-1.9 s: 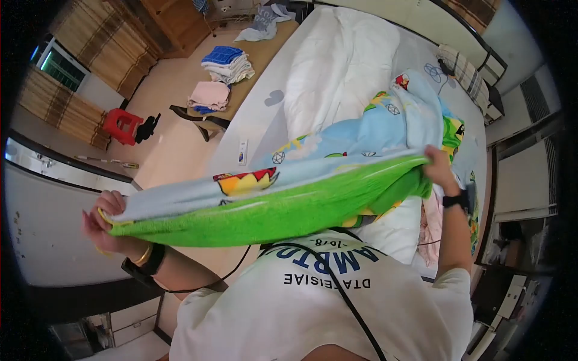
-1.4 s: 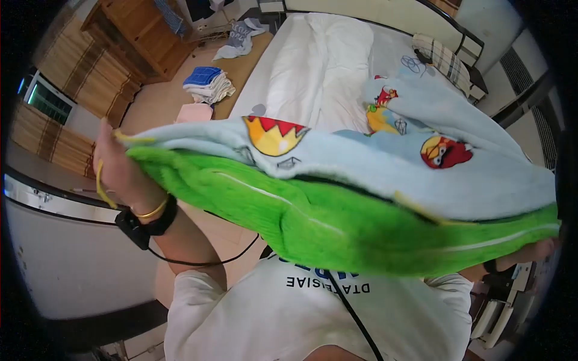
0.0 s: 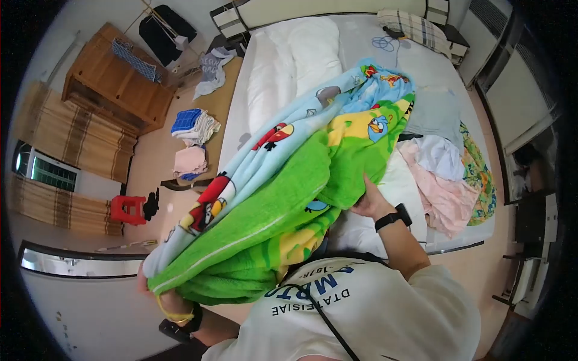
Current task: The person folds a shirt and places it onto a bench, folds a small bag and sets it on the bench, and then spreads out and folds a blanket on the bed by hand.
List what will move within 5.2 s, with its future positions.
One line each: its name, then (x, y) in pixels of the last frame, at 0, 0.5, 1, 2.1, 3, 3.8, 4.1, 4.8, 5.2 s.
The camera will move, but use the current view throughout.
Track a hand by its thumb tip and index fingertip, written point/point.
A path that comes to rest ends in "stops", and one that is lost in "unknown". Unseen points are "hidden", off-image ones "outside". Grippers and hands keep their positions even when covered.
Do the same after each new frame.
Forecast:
blue and green Angry Birds blanket: (294, 180) (318, 178) (349, 182) (347, 180) (362, 179) (391, 178) (382, 175) (367, 184) (348, 183)
left hand: (162, 279)/(145, 258) (167, 257)/(164, 244) (251, 316)/(242, 306) (252, 295)/(248, 279) (271, 286)/(270, 273) (273, 181)/(265, 169) (333, 234)/(334, 222) (323, 236)/(331, 216) (349, 245)/(338, 235)
right hand: (360, 175)/(348, 180) (510, 122)/(504, 119) (465, 152)/(468, 152) (477, 120)/(458, 100) (387, 172)/(396, 168) (455, 190)/(440, 180) (375, 225)/(377, 224) (408, 184)/(403, 179) (356, 205)/(359, 205)

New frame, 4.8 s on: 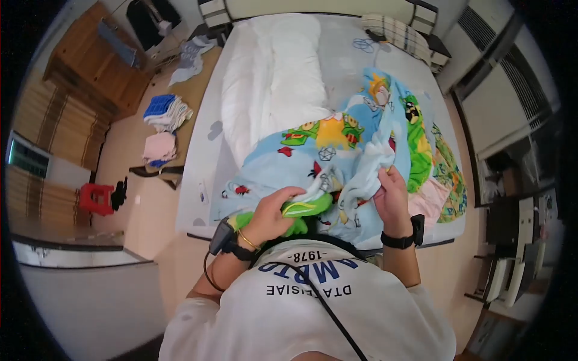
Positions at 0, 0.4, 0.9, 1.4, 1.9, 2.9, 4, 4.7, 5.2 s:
blue and green Angry Birds blanket: (339, 162) (320, 161) (315, 168) (311, 170) (307, 174) (348, 147) (368, 144) (359, 159) (408, 147)
left hand: (293, 215)/(302, 194) (321, 223)/(309, 214) (312, 209)/(307, 209) (310, 217)/(304, 216) (306, 215)/(303, 211) (310, 206)/(305, 184) (189, 134)/(205, 133) (196, 130)/(206, 133) (175, 142)/(184, 141)
right hand: (380, 165)/(376, 160) (328, 184)/(331, 184) (349, 188)/(351, 182) (335, 198)/(327, 191) (353, 195)/(347, 183) (302, 175)/(304, 168) (451, 177)/(448, 168) (417, 201)/(417, 206) (525, 169)/(523, 159)

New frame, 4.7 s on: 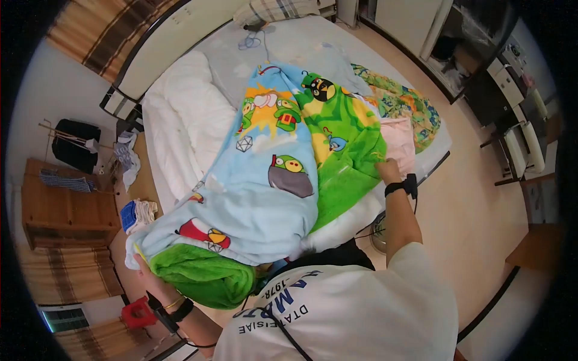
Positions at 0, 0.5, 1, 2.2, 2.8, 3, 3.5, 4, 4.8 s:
blue and green Angry Birds blanket: (275, 176) (249, 183) (249, 186) (231, 230) (226, 237) (217, 240) (208, 254) (230, 249) (250, 243)
left hand: (135, 254)/(146, 248) (133, 268)/(140, 259) (126, 268)/(132, 261) (245, 257)/(244, 244) (242, 267)/(247, 260) (243, 271)/(248, 262) (211, 280)/(206, 270) (118, 284)/(132, 291) (114, 306)/(121, 300)
right hand: (378, 156)/(384, 158) (464, 51)/(452, 40) (491, 79)/(487, 81) (264, 213)/(251, 203) (270, 233)/(246, 222) (256, 260)/(238, 255) (234, 228)/(219, 216) (468, 22)/(462, 17) (470, 55)/(458, 42)

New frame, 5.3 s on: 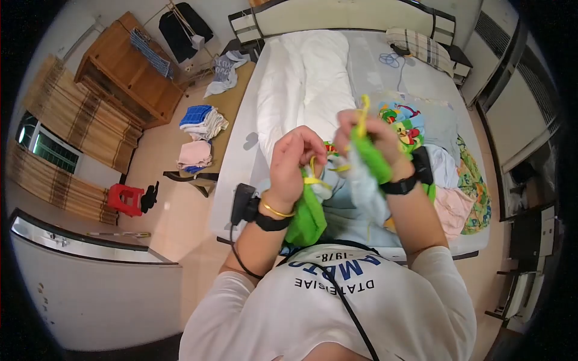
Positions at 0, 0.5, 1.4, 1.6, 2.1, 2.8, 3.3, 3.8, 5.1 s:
blue and green Angry Birds blanket: (348, 190) (346, 195) (336, 133) (351, 103) (352, 162) (351, 166) (328, 154) (352, 167) (352, 6)
left hand: (291, 134)/(318, 150) (306, 127)/(329, 131) outside outside (260, 89)/(281, 103) (251, 122)/(272, 131) (309, 171)/(315, 182) (265, 255)/(258, 254) outside
right hand: (363, 126)/(352, 139) (321, 130)/(322, 121) (407, 201)/(405, 185) (499, 145)/(496, 131) (425, 173)/(424, 169) (367, 234)/(373, 235) (329, 200)/(322, 173) (481, 163)/(480, 162) unknown

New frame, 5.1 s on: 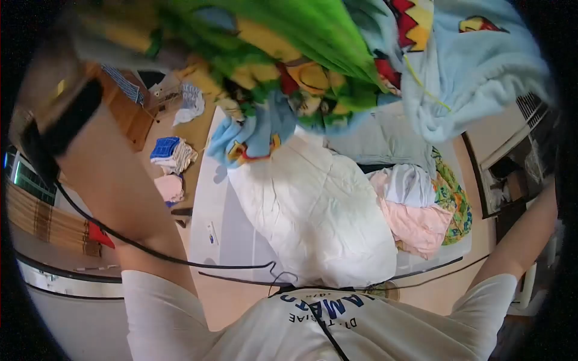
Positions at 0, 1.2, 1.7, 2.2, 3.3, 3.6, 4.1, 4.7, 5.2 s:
blue and green Angry Birds blanket: (316, 63) (351, 185) (344, 178) (324, 178) (298, 178) (295, 185) (294, 181) (305, 183) (301, 185)

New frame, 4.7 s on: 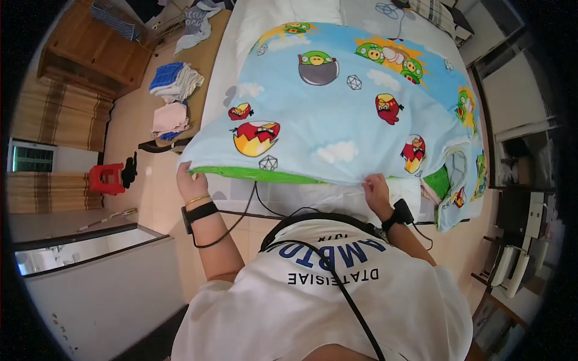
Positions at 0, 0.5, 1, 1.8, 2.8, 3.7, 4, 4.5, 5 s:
blue and green Angry Birds blanket: (348, 108) (349, 110) (361, 117) (445, 131) (451, 133) (482, 159) (440, 143) (457, 146) (509, 145)
left hand: (193, 163)/(188, 158) (161, 170)/(158, 161) (209, 140)/(202, 128) (355, 132)/(351, 106) (307, 123)/(295, 89) (271, 60)/(243, 9) (205, 7)/outside (282, 13)/outside (251, 110)/(223, 52)
right hand: (365, 183)/(370, 184) (385, 145)/(377, 142) (389, 144)/(384, 137) (434, 185)/(415, 185) (474, 191)/(472, 185) (487, 206)/(486, 201) (422, 204)/(421, 200) (440, 199)/(435, 187) (528, 175)/(527, 175)

